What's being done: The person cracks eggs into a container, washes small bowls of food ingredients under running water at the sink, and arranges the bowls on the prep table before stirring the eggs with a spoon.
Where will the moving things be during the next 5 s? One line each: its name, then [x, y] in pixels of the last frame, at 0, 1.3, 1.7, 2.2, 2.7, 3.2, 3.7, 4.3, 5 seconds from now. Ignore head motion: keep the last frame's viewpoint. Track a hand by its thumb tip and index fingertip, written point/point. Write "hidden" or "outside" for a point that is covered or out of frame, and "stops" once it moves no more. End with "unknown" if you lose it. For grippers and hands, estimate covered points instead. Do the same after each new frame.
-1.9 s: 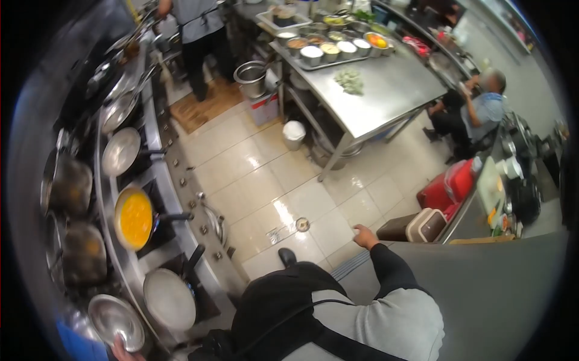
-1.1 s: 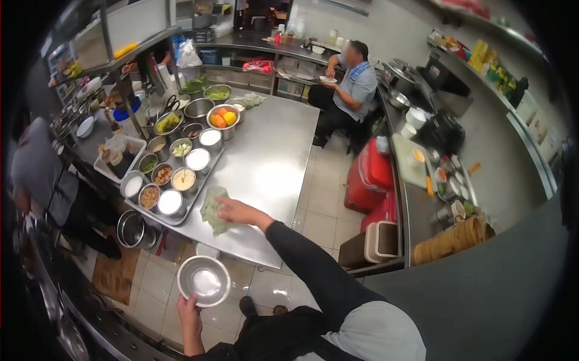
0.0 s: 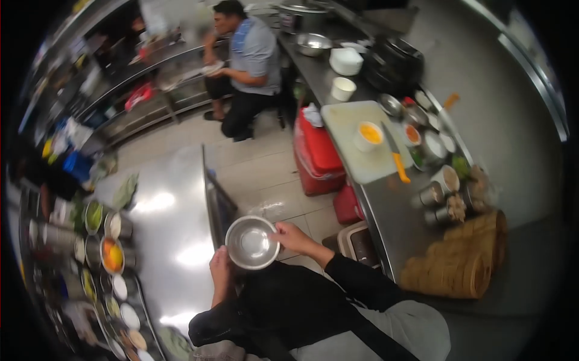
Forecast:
empty shallow steel bowl: [252, 243] [390, 103] stops
white paper cup of eggs: [369, 135] [370, 137] [360, 122] [270, 119] [171, 215] [155, 249] stops
left hand: [225, 246]/[232, 248] [285, 107]/[285, 109] [290, 124]/[292, 126] [208, 176]/[205, 176] [111, 326]/[117, 331] [76, 282]/[79, 283] [79, 283]/[80, 282] [49, 283]/[46, 280] [149, 255]/[124, 256]
right hand: [269, 235]/[274, 236] [379, 143]/[380, 147] [374, 127]/[376, 129] [281, 109]/[284, 108] [176, 200]/[179, 199] [160, 234]/[164, 232] [167, 225]/[171, 225] [143, 237]/[148, 237] [131, 205]/[134, 208]

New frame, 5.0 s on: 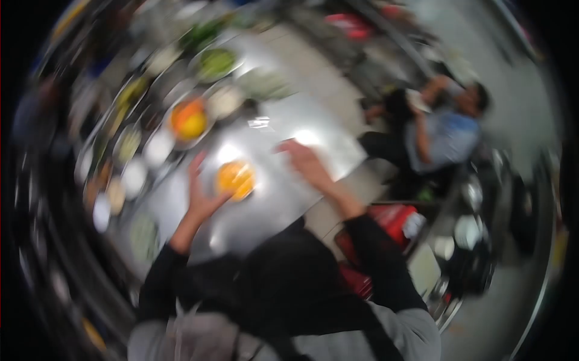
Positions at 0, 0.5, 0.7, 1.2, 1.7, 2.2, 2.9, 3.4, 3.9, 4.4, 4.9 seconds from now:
metal spoon: [260, 123] [246, 184] [247, 187] [246, 176] [247, 187] [251, 182] [251, 182] [250, 190] [249, 179] [248, 189] [254, 188]
left hand: [230, 193]/[204, 156] [243, 205]/[212, 163] [243, 203]/[213, 165] [237, 202]/[215, 161] [239, 202]/[216, 168] [239, 204]/[215, 169] [240, 204]/[213, 169] [239, 206]/[211, 172] [241, 204]/[216, 170] [242, 204]/[213, 172] [242, 203]/[211, 173]
right hand: [284, 155]/[279, 154] [254, 190]/[257, 188] [253, 184]/[258, 183] [257, 179]/[258, 178] [253, 189]/[253, 187] [254, 185]/[256, 182] [251, 186]/[252, 184] [253, 195]/[251, 192] [253, 186]/[255, 183] [251, 191]/[251, 187] [254, 190]/[252, 187]

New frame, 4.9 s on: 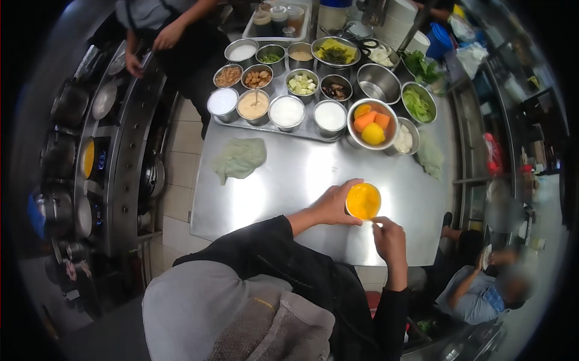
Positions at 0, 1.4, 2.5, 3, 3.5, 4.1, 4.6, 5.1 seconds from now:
steel bowl of carrots and lemon: [372, 125] [373, 125] [417, 102] stops
steel bowl of pickled greens: [336, 51] [336, 51] [336, 51] [336, 51] [323, 29] [379, 82] stops
steel cup of tofu triangles: hidden hidden [379, 132] [375, 131] [379, 140] [379, 144] [376, 147] [382, 155]
left hand: [359, 224]/[361, 180] [338, 216]/[327, 176] [329, 165]/[326, 149] [293, 54]/[287, 58] [305, 32]/[302, 32] [366, 81]/[360, 78] [325, 56]/[313, 54] [322, 50]/[316, 50]
right hand: [377, 225]/[376, 221] [393, 139]/[393, 142] [424, 152]/[424, 155] [372, 159]/[374, 146] [387, 169]/[389, 159] [379, 161]/[379, 172] [381, 160]/[383, 165] [390, 171]/[393, 172]

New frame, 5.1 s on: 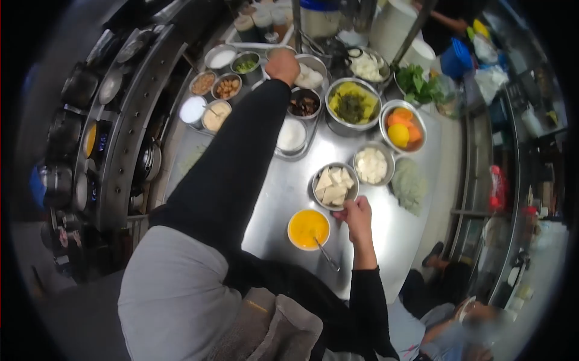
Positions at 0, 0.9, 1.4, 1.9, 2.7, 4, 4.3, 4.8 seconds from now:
steel cup of tofu triangles: [335, 186] [338, 194] [388, 223] [200, 232] [100, 218] [64, 221] [63, 225] [56, 253]
small steel cup of shredded ginger: [279, 54] [250, 20] [124, 216] [126, 258] [94, 249] [72, 244] stops
steel cup of round white slices: [308, 74] [289, 48] [145, 251] [143, 270] [100, 246] [71, 232] stops
left hand: [295, 60]/[291, 59] [264, 40]/[256, 40] [130, 239]/[131, 233] [133, 267]/[133, 265] [96, 250]/[97, 251] [69, 241]/[73, 244] [69, 249]/[69, 247] [65, 249]/[65, 250]
right hand: [347, 202]/[350, 205] [349, 205]/[352, 199] [407, 232]/[403, 229] [195, 237]/[204, 227] [105, 216]/[106, 215] [63, 217]/[63, 217] [61, 221]/[61, 220] [56, 249]/[56, 248]

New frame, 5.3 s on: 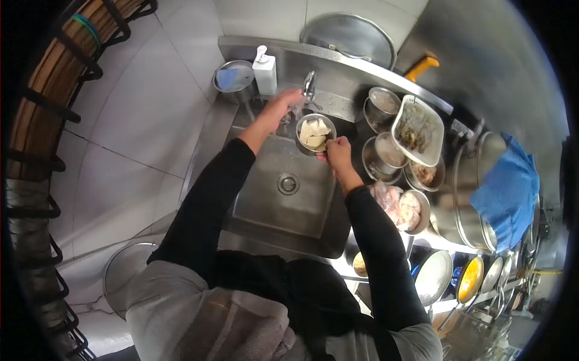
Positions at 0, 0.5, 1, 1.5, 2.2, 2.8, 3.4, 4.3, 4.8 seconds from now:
steel cup of tofu triangles: [316, 134] [307, 139] [287, 145] [299, 183] [356, 259] stops
small steel cup of shredded ginger: [361, 264] [361, 264] [361, 264] [369, 266] [311, 127] [303, 131] [295, 138] [325, 150] [315, 197]
left hand: [298, 93]/[299, 92] [301, 131]/[301, 131] [275, 141]/[274, 145] [288, 175]/[284, 175] [332, 223]/[332, 225] [292, 130]/[293, 126] [284, 137]/[285, 138] [309, 144]/[311, 145] [305, 191]/[313, 186]
right hand: [328, 141]/[331, 141] [315, 153]/[322, 146] [364, 283]/[373, 273] [362, 283]/[368, 280] [310, 149]/[318, 143] [311, 129]/[316, 123] [300, 135]/[300, 130] [358, 135]/[358, 133] [432, 253]/[431, 257]

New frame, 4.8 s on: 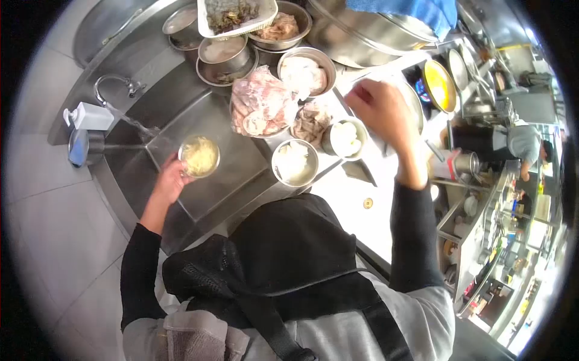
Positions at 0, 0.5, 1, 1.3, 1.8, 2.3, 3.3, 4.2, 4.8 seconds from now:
steel cup of tofu triangles: [295, 162] [301, 167] [307, 165] stops
small steel cup of shredded ginger: [199, 156] [237, 170] [258, 165] [318, 136] [349, 139] stops
steel cup of round white slices: [346, 139] [346, 139] [348, 140] [375, 145] [416, 175] [269, 128] [147, 140] [186, 154] [394, 175]
chrome faucet lever: [137, 88] [137, 88] [137, 88] [137, 88] [137, 88] [137, 88] [137, 88] [130, 89] [148, 95]
left hand: [184, 163]/[190, 149] [224, 179]/[224, 166] [242, 175]/[241, 162] [302, 142]/[298, 122] [342, 132]/[341, 129] [250, 141]/[254, 109] [139, 150]/[143, 149] [146, 109]/[143, 91] [300, 173]/[290, 166]
right hand: [349, 95]/[356, 100] [319, 172]/[324, 176] [349, 153]/[342, 154] [382, 161]/[378, 161] [423, 186]/[423, 190] [359, 167]/[357, 148] [166, 153]/[171, 149] [205, 146]/[213, 141] [411, 173]/[418, 169]

